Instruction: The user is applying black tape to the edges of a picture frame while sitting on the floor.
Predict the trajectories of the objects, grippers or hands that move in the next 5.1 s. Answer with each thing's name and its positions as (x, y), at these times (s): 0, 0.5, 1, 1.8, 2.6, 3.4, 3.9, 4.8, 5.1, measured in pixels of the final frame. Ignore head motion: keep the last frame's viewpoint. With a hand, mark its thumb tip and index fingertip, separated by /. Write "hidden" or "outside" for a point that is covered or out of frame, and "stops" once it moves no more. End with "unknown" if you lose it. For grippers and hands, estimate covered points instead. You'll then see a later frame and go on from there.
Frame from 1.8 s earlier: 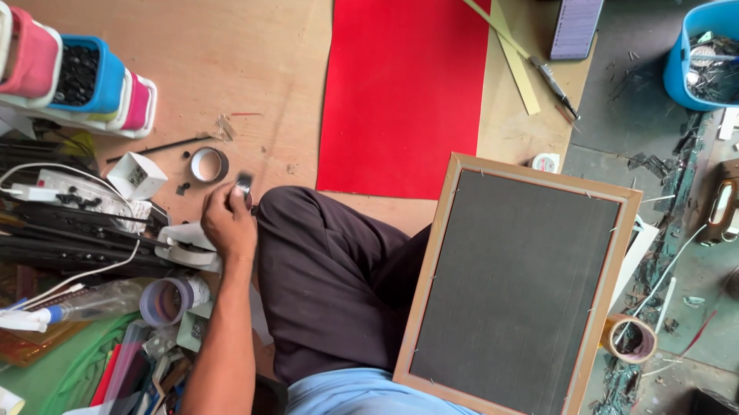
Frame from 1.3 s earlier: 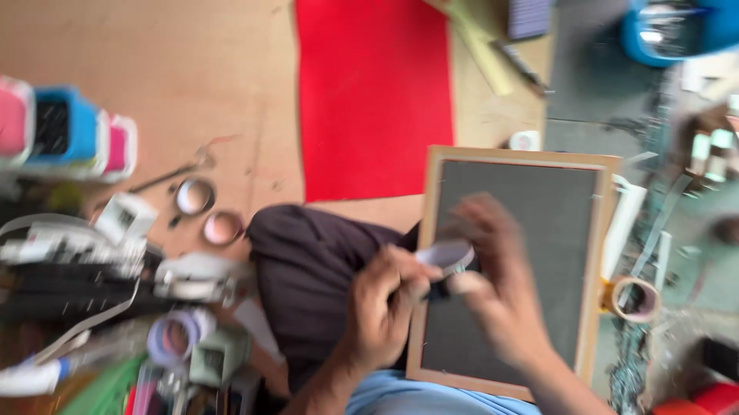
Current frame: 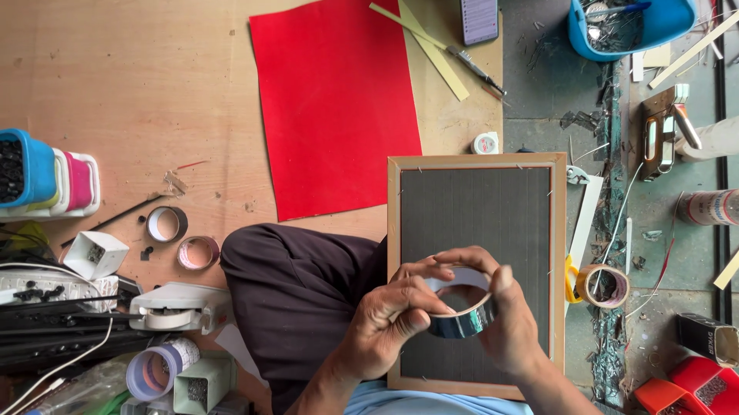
black tape roll: (458, 304) (457, 282) (455, 293) (449, 297) (436, 266) (480, 314) (480, 319) (460, 278) (442, 274)
left hand: (426, 320)/(450, 320) (452, 307)/(463, 292) (421, 297)/(444, 299) (443, 316)/(451, 298) (445, 299)/(452, 276) (477, 340)/(482, 330) (473, 347)/(477, 342) (466, 320)/(469, 289) (460, 313)/(462, 280)
right hand: (504, 273)/(442, 264) (486, 274)/(459, 263) (500, 264)/(461, 277) (484, 269)/(463, 291) (480, 289)/(475, 276) (520, 254)/(492, 262) (516, 268)/(493, 268) (520, 274)/(521, 254) (481, 300)/(485, 280)

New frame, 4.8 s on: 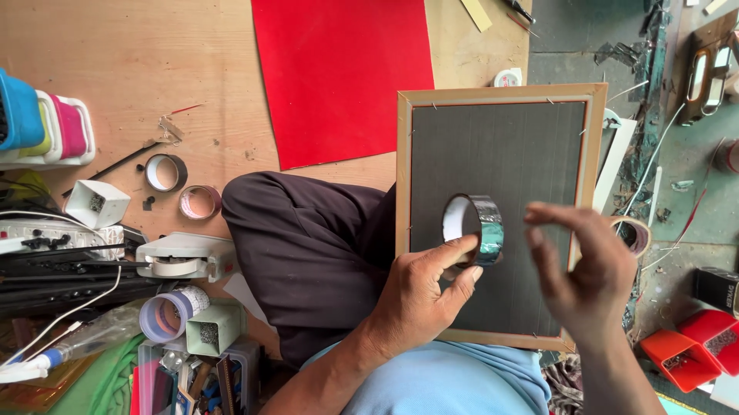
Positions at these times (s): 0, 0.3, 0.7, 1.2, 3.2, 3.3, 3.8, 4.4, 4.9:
black tape roll: (473, 229) (454, 226) (454, 229) (446, 237) hidden hidden (650, 123) (637, 161) (642, 171)
strip of black tape: hidden hidden hidden hidden (531, 93) (532, 94) (486, 116) (361, 220) (390, 220)
left hand: (478, 273)/(483, 241) (471, 267)/(475, 232) (464, 262)/(478, 235) (457, 273)/(472, 260) (405, 79)/(404, 84) (406, 79)/(405, 85) (343, 107)/(341, 102) (124, 264)/(126, 268) (200, 256)/(155, 237)
right hand: (541, 225)/(543, 204) (495, 253)/(502, 232) (497, 251)/(504, 236) (487, 299)/(486, 284) unknown

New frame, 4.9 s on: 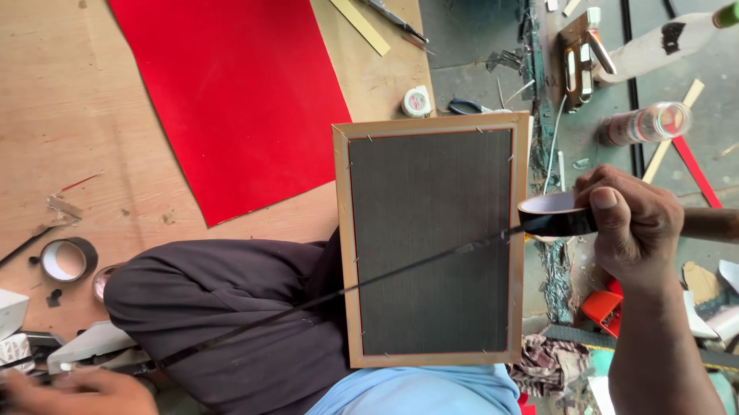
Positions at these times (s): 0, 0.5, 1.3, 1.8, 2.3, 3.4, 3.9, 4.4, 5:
black tape roll: (559, 214) (566, 223) (544, 242) (571, 249) (520, 235) (483, 289) (483, 289) (483, 289) (474, 280)
strip of black tape: (329, 297) (311, 323) (302, 301) (191, 329) (193, 344) hidden hidden hidden hidden
left hand: (119, 370)/(50, 371) (530, 260)/(501, 257) (153, 331)/(156, 341) (127, 351)/(126, 343) (158, 367)/(152, 375) (277, 388)/(330, 366) (220, 382)/(336, 267) (355, 413)/(368, 242) (437, 267)/(419, 282)
right hand: (598, 186)/(585, 214) (597, 215)/(590, 224) (606, 208)/(576, 221) (623, 193)/(595, 234) (587, 208)/(549, 233) (388, 344)/(397, 317) outside/(264, 391) (473, 314)/(469, 285) (500, 297)/(508, 249)

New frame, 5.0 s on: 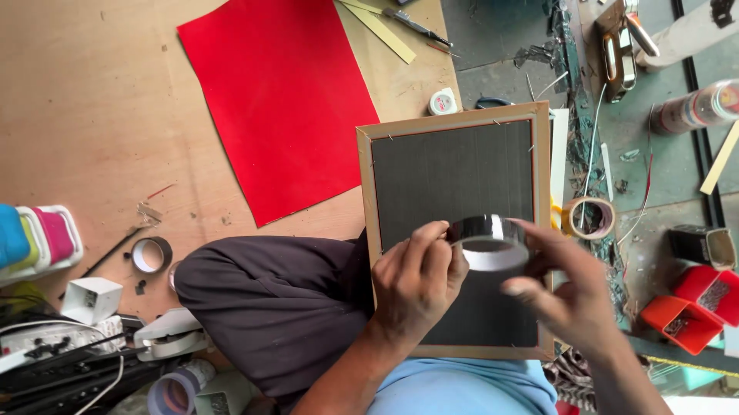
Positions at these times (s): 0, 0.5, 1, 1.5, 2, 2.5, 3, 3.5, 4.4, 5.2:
black tape roll: (487, 243) (463, 265) (437, 263) (417, 277) (401, 290) (393, 299) (365, 300) (366, 308) (371, 310) (375, 309)
left hand: (455, 237)/(437, 250) (457, 298)/(445, 259) (437, 288)/(439, 270) (410, 294)/(420, 282) (374, 300)/(397, 297) (358, 309)/(380, 311) (369, 313)/(384, 297) (351, 320)/(371, 315) (367, 326)/(385, 312) (372, 322)/(388, 312)
right hand: (525, 273)/(531, 225) (482, 246)/(472, 211) (479, 274)/(452, 213) (435, 262)/(423, 245) (446, 255)/(400, 266) (442, 265)/(390, 269) (414, 281)/(398, 284) (417, 272)/(395, 285) (412, 283)/(406, 290) (406, 289)/(413, 294)

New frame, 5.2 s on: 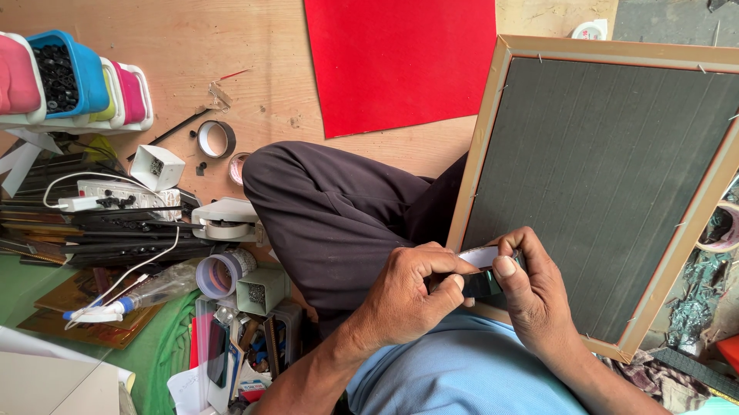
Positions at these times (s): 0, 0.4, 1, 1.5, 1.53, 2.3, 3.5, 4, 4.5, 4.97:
black tape roll: (476, 272) (501, 273) (498, 230) (499, 230) (500, 230) (491, 215) (580, 253) (590, 240) (605, 241) (671, 238)
strip of black tape: hidden hidden hidden hidden hidden hidden (390, 235) (374, 241) (372, 235) (359, 222)
left hand: (459, 283)/(477, 277) (454, 289)/(486, 269) (508, 282)/(511, 255) (519, 285)/(523, 256) (520, 285)/(523, 256) (502, 263)/(510, 223) (254, 211)/(252, 211) (235, 241)/(194, 231) (519, 233)/(506, 232) (226, 209)/(225, 215)
right hand: (502, 258)/(502, 265) (540, 243)/(512, 255) (542, 260)/(546, 220) (553, 260)/(560, 230) (553, 261)/(560, 231) (552, 248)/(557, 241) (601, 276)/(594, 237) (594, 251)/(596, 225) (611, 254)/(615, 223) (667, 248)/(677, 216)

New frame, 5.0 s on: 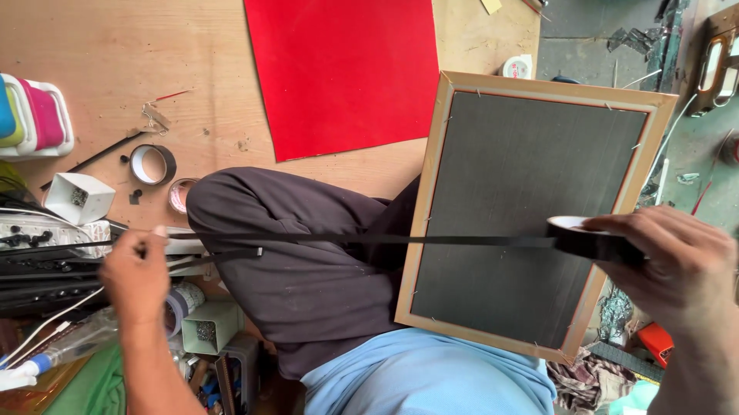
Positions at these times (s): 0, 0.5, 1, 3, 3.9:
black tape roll: (589, 239) (563, 231) (565, 246) hidden (676, 103)
strip of black tape: (312, 237) (325, 233) (301, 226) (284, 150) (307, 166)
left hand: (166, 229)/(165, 236) (253, 198)/(235, 196) (463, 236)/(449, 238) (414, 57)/(388, 86) (426, 73)/(413, 101)
right hand: (586, 247)/(592, 219) (568, 244)/(569, 218) (571, 265)/(576, 234) unknown

